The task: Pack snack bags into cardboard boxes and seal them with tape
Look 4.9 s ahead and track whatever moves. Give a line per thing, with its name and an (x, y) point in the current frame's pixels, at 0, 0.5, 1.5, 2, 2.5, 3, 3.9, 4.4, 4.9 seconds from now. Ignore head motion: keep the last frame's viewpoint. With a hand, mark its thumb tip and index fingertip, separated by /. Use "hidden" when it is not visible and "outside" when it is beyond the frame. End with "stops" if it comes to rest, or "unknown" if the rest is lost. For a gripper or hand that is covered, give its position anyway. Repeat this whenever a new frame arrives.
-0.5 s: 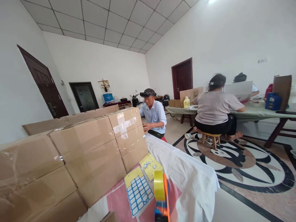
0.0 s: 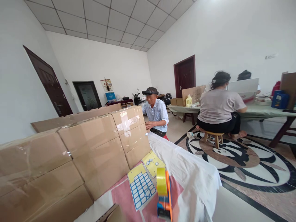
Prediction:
small plain cardboard box: (111, 215) outside outside outside outside outside outside outside outside

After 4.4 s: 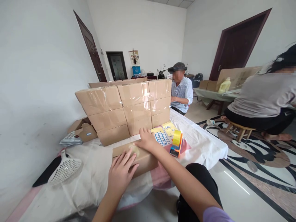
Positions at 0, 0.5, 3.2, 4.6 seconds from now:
small plain cardboard box: (135, 159) (136, 160) (175, 112) (175, 112)
small cardboard box with old tape marks: (84, 131) (84, 131) (84, 131) (34, 167)
right hand: (136, 140)/(138, 135) (151, 170)/(144, 142) (160, 124)/(158, 124) (120, 179)/(116, 161)

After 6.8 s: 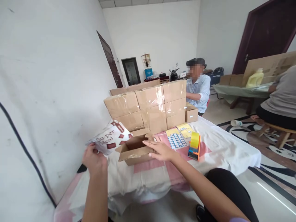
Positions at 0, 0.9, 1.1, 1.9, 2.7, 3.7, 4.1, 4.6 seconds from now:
orange tape dispenser with yellow roll: (195, 146) (195, 146) (195, 146) (195, 146) (195, 146) (195, 146) (195, 146) (184, 153)
small cardboard box with old tape marks: (137, 150) (139, 152) (141, 152) (138, 149) (145, 152) stops
white Super Meal snack bag: (110, 137) (131, 137) (137, 138) (141, 142) hidden hidden hidden hidden
left hand: (96, 144)/(93, 144) (118, 139)/(118, 139) (128, 139)/(128, 139) (132, 157)/(121, 140) (132, 147)/(128, 140) (145, 154)/(142, 145) (148, 153)/(146, 146) (167, 162)/(165, 154)
right hand: (148, 155)/(143, 142) (149, 149)/(147, 141) (153, 147)/(151, 141) (152, 149)/(150, 139) (158, 150)/(157, 145) (168, 139)/(167, 130) (195, 140)/(197, 138) (181, 147)/(181, 147)

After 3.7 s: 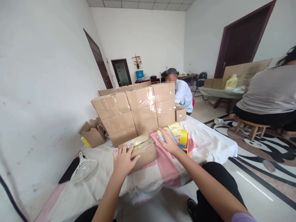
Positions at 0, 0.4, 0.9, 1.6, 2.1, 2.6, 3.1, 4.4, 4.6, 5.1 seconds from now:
orange tape dispenser with yellow roll: (184, 141) (184, 143) (175, 150) (172, 148) (179, 146) (184, 141) (176, 143) (173, 139) stops
strip of clear tape: hidden hidden hidden hidden (176, 170) (150, 148) (147, 152) (152, 153) (138, 143) (134, 146)
left hand: (137, 155)/(134, 146) (139, 153)/(137, 146) (158, 159)/(156, 152) (173, 161)/(170, 166) (179, 169)/(176, 175) (151, 148)/(149, 149) (145, 151)/(144, 151) (138, 155)/(137, 146) (136, 155)/(132, 142) (134, 158)/(138, 150)
right hand: (159, 137)/(157, 129) (184, 137)/(185, 135) (171, 144)/(171, 144) (175, 141)/(174, 149) (185, 136)/(179, 142) (186, 132)/(185, 139) (173, 140)/(174, 135) (153, 145)/(156, 149) (137, 139)/(138, 141) (136, 145)/(138, 145)

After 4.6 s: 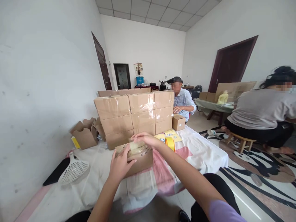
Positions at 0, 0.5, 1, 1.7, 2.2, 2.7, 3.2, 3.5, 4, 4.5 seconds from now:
strip of clear tape: (136, 146) (132, 149) (133, 146) (132, 147) (131, 148) (131, 147) (132, 147) (131, 148) (133, 148) (130, 144)
left hand: (133, 158)/(130, 145) (131, 161)/(135, 153) (131, 161)/(136, 152) (132, 158)/(130, 149) (129, 152)/(126, 148) (128, 152)/(128, 148) (131, 152)/(129, 148) (131, 152)/(128, 148) (134, 158)/(134, 151) (132, 156)/(127, 150)
right hand: (136, 141)/(137, 144) (133, 149)/(135, 148) (133, 144)/(133, 144) (130, 142)/(133, 143) unknown

